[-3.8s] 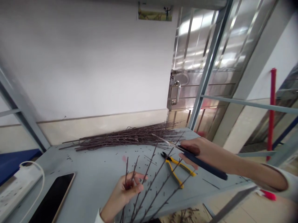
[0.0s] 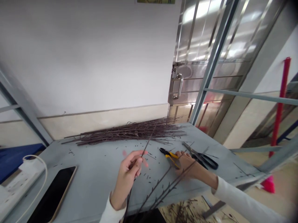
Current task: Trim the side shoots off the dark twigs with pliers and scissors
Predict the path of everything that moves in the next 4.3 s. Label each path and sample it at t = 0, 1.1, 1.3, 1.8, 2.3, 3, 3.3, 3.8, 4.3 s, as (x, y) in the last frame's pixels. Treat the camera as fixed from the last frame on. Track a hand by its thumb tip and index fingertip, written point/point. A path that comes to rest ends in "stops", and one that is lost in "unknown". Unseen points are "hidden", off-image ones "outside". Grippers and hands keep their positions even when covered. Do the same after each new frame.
yellow-handled cutting pliers: (171, 157) (166, 147) (165, 147) (164, 148) (162, 147) (163, 160) (165, 160) (162, 148) (166, 159)
small bunch of dark branching twigs: (133, 170) (133, 169) (133, 170) (134, 172) (134, 172) (130, 168) (135, 177) (140, 173) (138, 170)
left hand: (143, 157)/(146, 154) (143, 156)/(147, 153) (145, 158)/(150, 154) (148, 160)/(151, 156) (149, 159)/(152, 156) (143, 156)/(147, 156) (146, 159)/(151, 159) (141, 165)/(148, 152) (137, 164)/(147, 152)
right hand: (175, 168)/(173, 158) (170, 157)/(162, 145) (170, 157)/(162, 144) (164, 155)/(162, 145) (163, 148)/(163, 142) (169, 177)/(165, 168) (178, 179)/(169, 172) (167, 159)/(167, 150) (176, 177)/(170, 169)

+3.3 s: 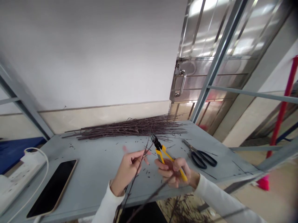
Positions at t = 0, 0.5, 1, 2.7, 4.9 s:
yellow-handled cutting pliers: (164, 155) (162, 144) (166, 155) (172, 161) (193, 155)
small bunch of dark branching twigs: (135, 172) (140, 167) (138, 164) (132, 166) (122, 176)
left hand: (146, 154)/(151, 154) (141, 160)/(148, 148) (137, 158)/(147, 148) (148, 160)/(154, 164) (135, 155)/(138, 153)
right hand: (178, 174)/(168, 168) (166, 155)/(166, 146) (176, 172)/(169, 164) (174, 175)/(168, 163) (184, 159)/(188, 157)

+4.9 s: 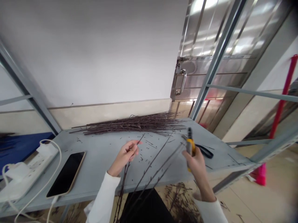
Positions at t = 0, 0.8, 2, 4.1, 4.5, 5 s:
black-handled scissors: (199, 149) (199, 149) (199, 149) (173, 145) stops
yellow-handled cutting pliers: (190, 147) (159, 145) (161, 148) stops
small bunch of dark branching twigs: (129, 162) (131, 162) (133, 162) (135, 158) stops
left hand: (139, 145)/(142, 144) (150, 156)/(147, 149) (146, 150)/(144, 151) (145, 146)/(141, 150) (148, 149)/(143, 155) (149, 150)/(146, 154)
right hand: (183, 150)/(187, 149) (157, 148)/(158, 144) (192, 142)/(179, 138) (166, 151)/(169, 146) (165, 150)/(174, 145) (168, 153)/(176, 144)

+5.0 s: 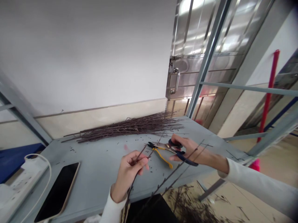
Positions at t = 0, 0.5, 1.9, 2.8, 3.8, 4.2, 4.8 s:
black-handled scissors: (175, 151) (174, 150) (200, 148) (195, 147) stops
yellow-handled cutting pliers: (161, 152) (161, 152) (161, 152) (162, 149) (164, 144) (163, 143) (162, 150)
small bunch of dark branching twigs: (134, 170) (135, 173) (139, 165) (138, 164) (136, 165) (137, 165) (133, 164)
left hand: (148, 157)/(146, 162) (151, 159)/(148, 162) (146, 152)/(146, 155) (146, 153)/(145, 158) (148, 155)/(147, 159) (148, 154)/(147, 160) (144, 153)/(142, 156)
right hand: (168, 158)/(176, 147) (168, 157)/(176, 146) (200, 150)/(205, 149) (163, 152)/(164, 157) (165, 151)/(162, 147) (165, 147)/(162, 138) (162, 162)/(163, 156)

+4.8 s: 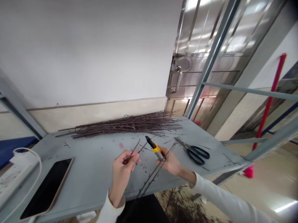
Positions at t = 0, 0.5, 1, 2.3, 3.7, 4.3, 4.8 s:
yellow-handled cutting pliers: (157, 151) (164, 158) (163, 147) (174, 160) (168, 153) stops
small bunch of dark branching twigs: (127, 164) (129, 165) (130, 166) (142, 173) (131, 168) stops
left hand: (139, 153)/(137, 156) (142, 156)/(142, 158) (144, 156)/(143, 159) (142, 171)/(149, 162) (145, 159)/(144, 161) stops
right hand: (158, 162)/(159, 156) (165, 172)/(164, 166) (163, 151)/(164, 145) (178, 173)/(174, 168) (173, 164)/(166, 154) (171, 162)/(165, 154) (169, 161)/(168, 152)

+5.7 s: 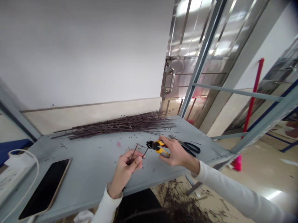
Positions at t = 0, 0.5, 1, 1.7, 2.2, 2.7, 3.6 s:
yellow-handled cutting pliers: (159, 147) (159, 146) (165, 151) (187, 132) (207, 135) (181, 137) (159, 150)
small bunch of dark branching twigs: (129, 165) (128, 164) (130, 161) (126, 166) (122, 162) (96, 165) (109, 160)
left hand: (142, 156)/(142, 158) (141, 154)/(140, 156) (141, 154)/(141, 156) (134, 154)/(134, 154) (129, 152)/(130, 148) (104, 152)/(103, 148) (115, 148)/(116, 144)
right hand: (162, 154)/(160, 146) (162, 151)/(162, 145) (172, 159)/(177, 156) (181, 137)/(185, 137) (195, 136)/(198, 135) (175, 141)/(177, 139) (162, 156)/(149, 153)

